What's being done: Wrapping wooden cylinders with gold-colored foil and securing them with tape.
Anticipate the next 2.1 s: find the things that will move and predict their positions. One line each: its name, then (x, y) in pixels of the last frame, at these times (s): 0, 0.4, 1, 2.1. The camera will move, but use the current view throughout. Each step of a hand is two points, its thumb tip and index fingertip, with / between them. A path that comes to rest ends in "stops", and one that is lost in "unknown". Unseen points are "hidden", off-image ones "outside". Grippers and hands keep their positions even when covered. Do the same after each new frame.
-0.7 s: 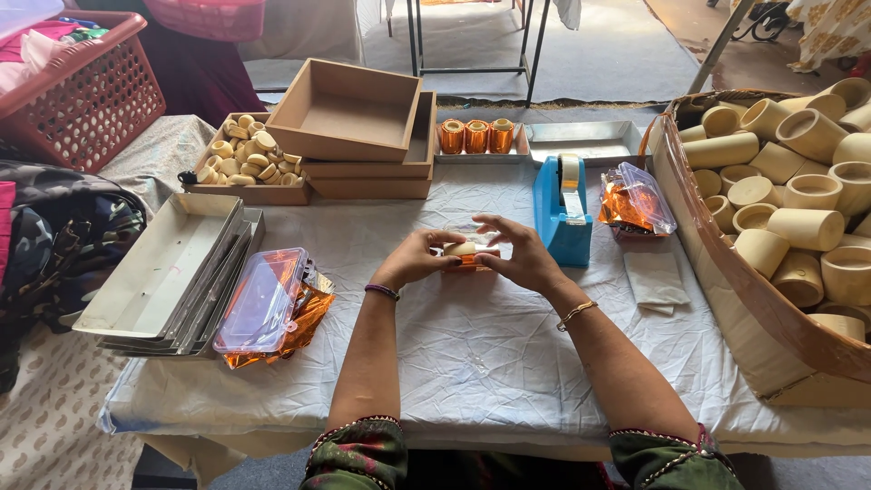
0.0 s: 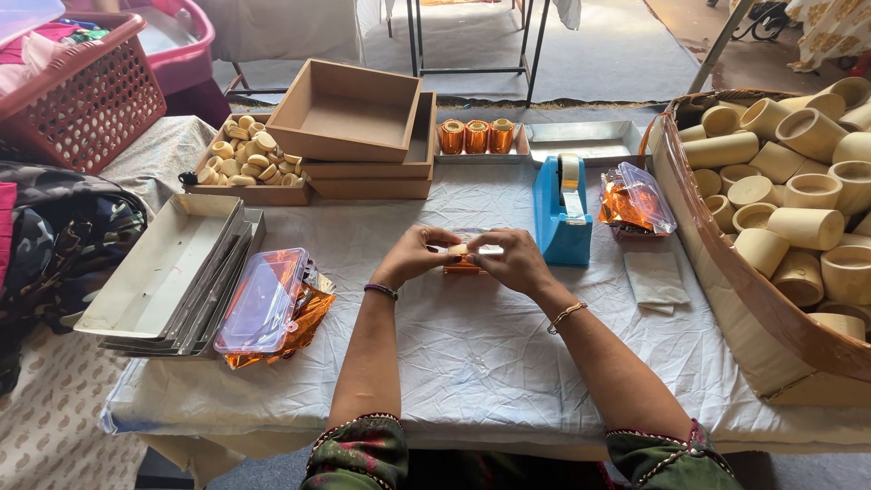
right hand: (466, 256)/(466, 249) (465, 257)/(468, 248) (587, 208)/(596, 207) (579, 214)/(605, 190)

